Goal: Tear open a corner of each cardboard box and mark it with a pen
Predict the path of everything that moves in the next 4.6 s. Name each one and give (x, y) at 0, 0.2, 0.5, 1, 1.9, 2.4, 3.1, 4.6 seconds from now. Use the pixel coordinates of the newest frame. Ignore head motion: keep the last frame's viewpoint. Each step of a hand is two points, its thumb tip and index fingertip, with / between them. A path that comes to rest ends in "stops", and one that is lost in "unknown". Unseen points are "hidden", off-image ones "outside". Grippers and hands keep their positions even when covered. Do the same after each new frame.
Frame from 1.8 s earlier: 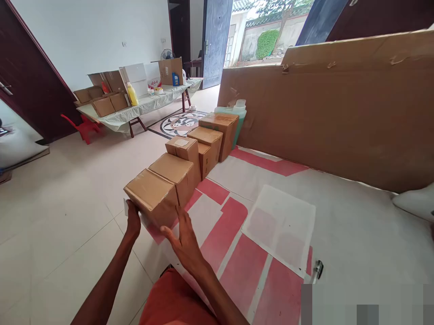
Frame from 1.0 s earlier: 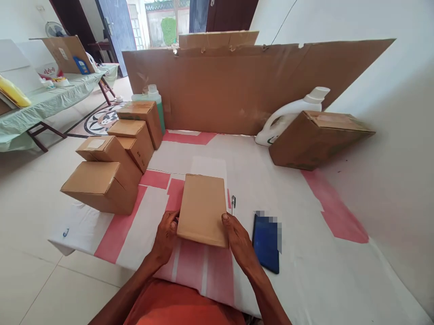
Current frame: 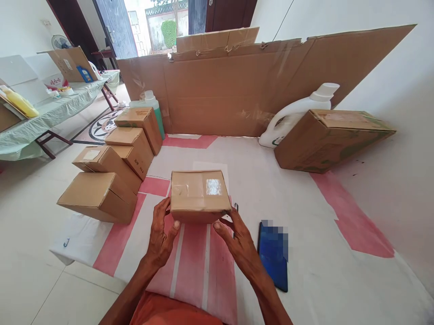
large plain cardboard box: (199, 196) (194, 193) (189, 220) (194, 259) (203, 263) (202, 269) stops
left hand: (177, 219)/(174, 201) (175, 210)/(176, 206) (165, 213)/(170, 215) (176, 226)/(174, 219) (200, 224)/(200, 210) (204, 225)/(221, 221) (210, 226)/(223, 221) (214, 215)/(208, 217)
right hand: (215, 221)/(218, 198) (211, 213)/(213, 194) (212, 219)/(212, 205) (216, 234)/(215, 224) (221, 221)/(214, 222) (223, 225)/(221, 219) (222, 229)/(217, 222) (221, 227)/(217, 220)

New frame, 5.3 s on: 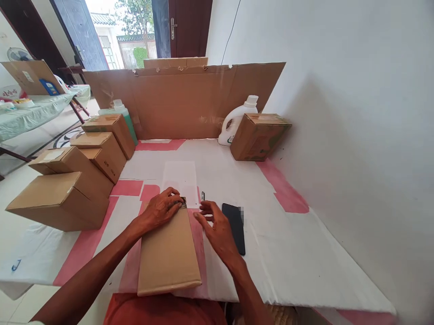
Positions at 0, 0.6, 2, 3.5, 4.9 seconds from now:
large plain cardboard box: (169, 248) (170, 248) (174, 253) (173, 267) (160, 283)
black and clear pen: (203, 198) (203, 207) (214, 202) (206, 218) (206, 218)
dark smartphone: (234, 227) (234, 227) (234, 227) hidden (186, 253)
left hand: (179, 203)/(183, 205) (176, 209)/(174, 192) (185, 224)/(174, 209) (184, 233)/(173, 212) (168, 228)/(169, 230)
right hand: (198, 212)/(200, 207) (201, 214)/(205, 219) (198, 201)/(198, 208) unknown

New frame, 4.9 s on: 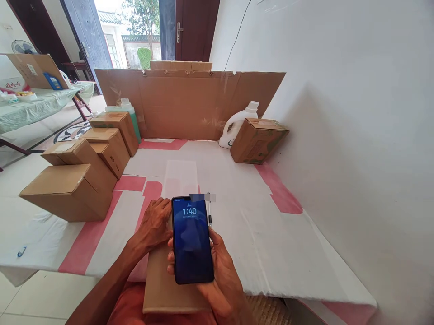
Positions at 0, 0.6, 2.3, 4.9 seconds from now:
large plain cardboard box: (165, 269) (170, 257) (169, 256) (213, 145)
medium taped cardboard box: (68, 192) (68, 192) (68, 192) (103, 199)
dark smartphone: (192, 239) (212, 255) (230, 232) (230, 232)
left hand: (173, 220)/(174, 221) (177, 218)/(175, 212) (149, 269)/(150, 233) (84, 228)/(94, 215)
right hand: (204, 225)/(179, 231) (235, 240)/(189, 245) (201, 278)/(193, 238) unknown

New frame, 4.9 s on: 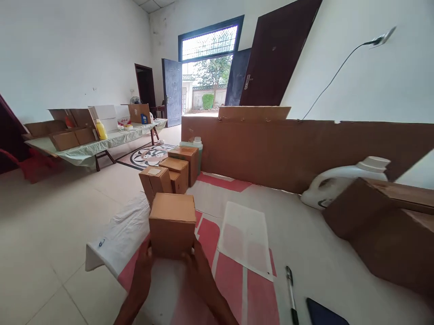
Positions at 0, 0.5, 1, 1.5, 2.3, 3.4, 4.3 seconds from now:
medium taped cardboard box: (172, 225) (241, 256) (254, 275) (260, 281) (263, 284) (263, 259) (279, 294)
black and clear pen: (292, 296) (292, 296) (292, 296) (292, 296) (292, 296) (292, 296) (346, 270)
left hand: (152, 245)/(156, 234) (214, 274)/(211, 246) (223, 271)/(205, 225) (240, 245)/(240, 231) (240, 236)/(247, 229) (241, 232)/(239, 216) (259, 267)/(252, 241)

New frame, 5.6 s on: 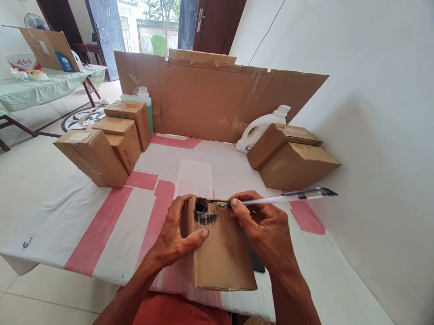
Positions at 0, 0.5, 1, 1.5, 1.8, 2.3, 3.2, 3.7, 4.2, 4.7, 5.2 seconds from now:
medium taped cardboard box: (220, 244) (208, 230) (202, 226) (189, 231) (192, 233) (206, 249) (190, 212) (223, 197) (322, 192) (321, 188) (321, 188)
black and clear pen: (278, 199) (223, 194) (227, 214) stops
left hand: (207, 229)/(197, 200) (194, 213)/(190, 195) (166, 203)/(175, 195) (165, 247)/(164, 224) (153, 259)/(155, 232) (158, 297)/(164, 233) (167, 248)/(161, 222) (211, 236)/(196, 204) (316, 216)/(288, 189) (309, 208)/(282, 186) (99, 166)/(61, 169)
right hand: (232, 198)/(230, 206) (223, 215)/(224, 215) (221, 254)/(221, 234) unknown

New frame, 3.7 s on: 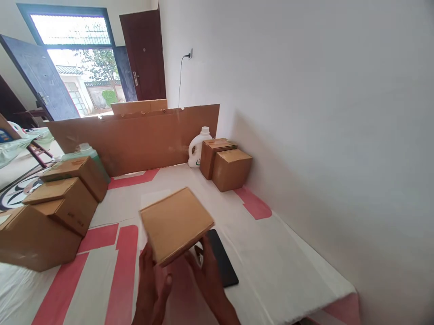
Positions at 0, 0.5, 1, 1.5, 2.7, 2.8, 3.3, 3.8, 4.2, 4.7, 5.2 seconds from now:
medium taped cardboard box: (176, 225) (252, 186) stops
narrow cardboard box with white label: (35, 239) (35, 239) (35, 239) (35, 239) (136, 250) (136, 250) (138, 259) (148, 281) (173, 293) (176, 284) (174, 280)
left hand: (168, 274)/(151, 243) (251, 210)/(230, 194) (243, 206)/(225, 192) (24, 250)/outside (112, 294)/(121, 272) (114, 297)/(122, 274) (144, 307)/(135, 266) (149, 260)/(155, 233) (155, 265)/(157, 244) (157, 242)/(162, 238) (160, 243)/(161, 234)
right hand: (190, 250)/(197, 230) (259, 200)/(262, 196) (246, 207)/(246, 205) (130, 249)/(127, 249) (150, 287)/(160, 250) (151, 286)/(160, 252) (172, 230)/(169, 240) unknown

